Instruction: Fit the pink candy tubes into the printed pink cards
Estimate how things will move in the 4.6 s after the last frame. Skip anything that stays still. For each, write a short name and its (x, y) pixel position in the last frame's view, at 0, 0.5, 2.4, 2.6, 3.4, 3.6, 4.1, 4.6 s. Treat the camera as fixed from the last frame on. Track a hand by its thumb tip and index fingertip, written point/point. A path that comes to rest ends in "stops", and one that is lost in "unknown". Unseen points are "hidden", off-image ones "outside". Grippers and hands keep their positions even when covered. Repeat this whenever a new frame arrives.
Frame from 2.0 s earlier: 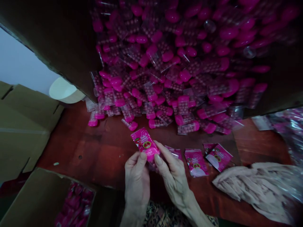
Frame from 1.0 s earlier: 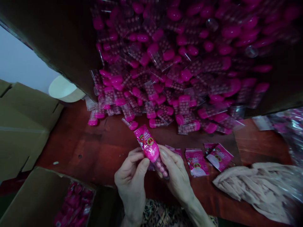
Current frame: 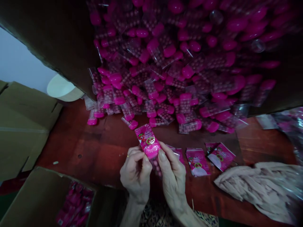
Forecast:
printed pink card sleeve: (147, 141) (148, 137) (132, 145) (137, 149) (140, 146) (138, 145) (143, 145) (141, 143)
clear candy tube with pink cap: (155, 160) (156, 156) (148, 161) (151, 166) (152, 162) (152, 160) (154, 161) (152, 157)
left hand: (145, 157)/(148, 156) (142, 151)/(146, 151) (138, 148)/(149, 147) (147, 155)/(157, 156) (142, 154)/(152, 149) (142, 154)/(153, 148) (143, 157)/(149, 151) (144, 148)/(151, 144)
right hand: (159, 151)/(153, 143) (159, 148)/(152, 141) (144, 166)/(141, 165) (146, 172)/(143, 165) (149, 166)/(145, 165) (149, 163)/(147, 167) (150, 164)/(148, 172) (150, 160)/(146, 164)

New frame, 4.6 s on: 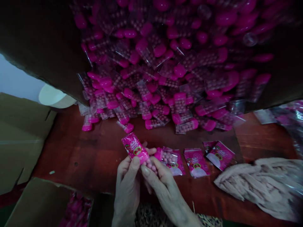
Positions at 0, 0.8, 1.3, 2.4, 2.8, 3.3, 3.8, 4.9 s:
printed pink card sleeve: (135, 148) (133, 155) (139, 146) (127, 173) (137, 181) (142, 184) (140, 182) (141, 186)
clear candy tube with pink cap: (148, 163) (153, 170) (151, 162) (148, 194) (149, 200) (152, 203) (156, 206) (155, 204)
left hand: (138, 154)/(146, 149) (138, 165)/(145, 164) (139, 156)/(152, 151) (131, 176)/(155, 167) (135, 191)/(156, 182) (145, 198)/(165, 190) (144, 210)/(157, 191) (141, 185)/(155, 183)
right hand: (145, 166)/(142, 169) (147, 172)/(148, 181) (147, 166)/(143, 167) (143, 197)/(140, 203) (149, 217)/(142, 188) (152, 217)/(147, 184) (157, 226)/(144, 210) (153, 215)/(144, 203)

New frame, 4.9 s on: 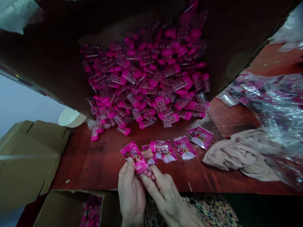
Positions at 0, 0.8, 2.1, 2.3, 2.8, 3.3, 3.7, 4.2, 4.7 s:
printed pink card sleeve: (134, 157) (132, 148) (140, 149) (142, 152) (146, 157) (142, 158) (144, 159) (147, 161) (140, 159)
clear candy tube with pink cap: (146, 172) (144, 171) hidden hidden hidden hidden hidden hidden (161, 153)
right hand: (143, 174)/(139, 175) (142, 177)/(140, 177) (146, 164)/(147, 163) (151, 158)/(152, 161) (159, 153)/(159, 150) (155, 159)/(150, 153) (156, 159)/(151, 151) (167, 161)/(153, 149) (158, 153)/(154, 148)

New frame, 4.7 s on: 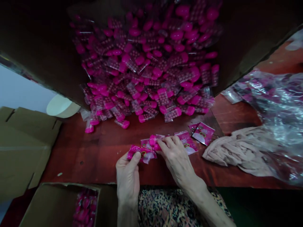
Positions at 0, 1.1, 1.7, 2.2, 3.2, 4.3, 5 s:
printed pink card sleeve: (141, 154) (142, 150) (140, 151) (141, 148) (162, 168) (158, 165) (158, 165)
clear candy tube with pink cap: (161, 148) (160, 160) (158, 162) (161, 159) (164, 143) stops
left hand: (141, 151)/(138, 150) (138, 145)/(139, 143) (139, 145)/(139, 145) (145, 147)/(144, 149) (162, 162)/(164, 171) (155, 157)/(161, 163) (154, 158)/(159, 164)
right hand: (159, 148)/(154, 142) (158, 154)/(155, 150) (155, 159)/(150, 149) (160, 152)/(156, 147) (165, 134)/(168, 130) (168, 137)/(175, 133) (169, 134)/(173, 132)

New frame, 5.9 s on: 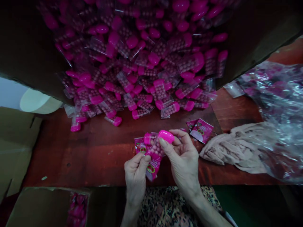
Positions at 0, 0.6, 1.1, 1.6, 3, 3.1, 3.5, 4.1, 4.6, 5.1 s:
printed pink card sleeve: (152, 166) (153, 165) (154, 170) (152, 163) (159, 171) (158, 171) (162, 168) (158, 167) (157, 169) (153, 168)
clear candy tube with pink cap: (160, 143) (167, 146) (169, 155) (165, 156) (161, 158) (161, 161) (165, 164) (158, 163) (157, 164) (154, 163)
left hand: (149, 154)/(152, 168) (153, 158)/(155, 157) (157, 164)/(155, 156) (156, 165)/(154, 156) (159, 161)/(169, 157) (158, 160)/(169, 160) (161, 161)/(168, 156) (152, 152)/(156, 150) (150, 153)/(156, 156) (148, 150)/(156, 147)
right hand: (162, 138)/(170, 134) (166, 142)/(174, 138) (168, 150)/(176, 144) (163, 155)/(172, 150) (167, 158)/(162, 142) (162, 167)/(159, 146) (160, 173)/(161, 156) (160, 158)/(154, 147) (165, 160)/(160, 156) (167, 155)/(163, 162)

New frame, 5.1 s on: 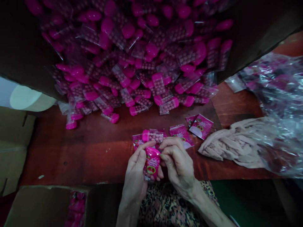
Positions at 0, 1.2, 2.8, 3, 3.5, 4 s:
clear candy tube with pink cap: (153, 136) (153, 136) (152, 137) (154, 136) (159, 134) (157, 135)
right hand: (165, 153)/(162, 160) (162, 148)/(162, 157) (160, 140)/(159, 132) (157, 142)/(157, 135) (204, 123)/(205, 123) (156, 148)/(155, 150)

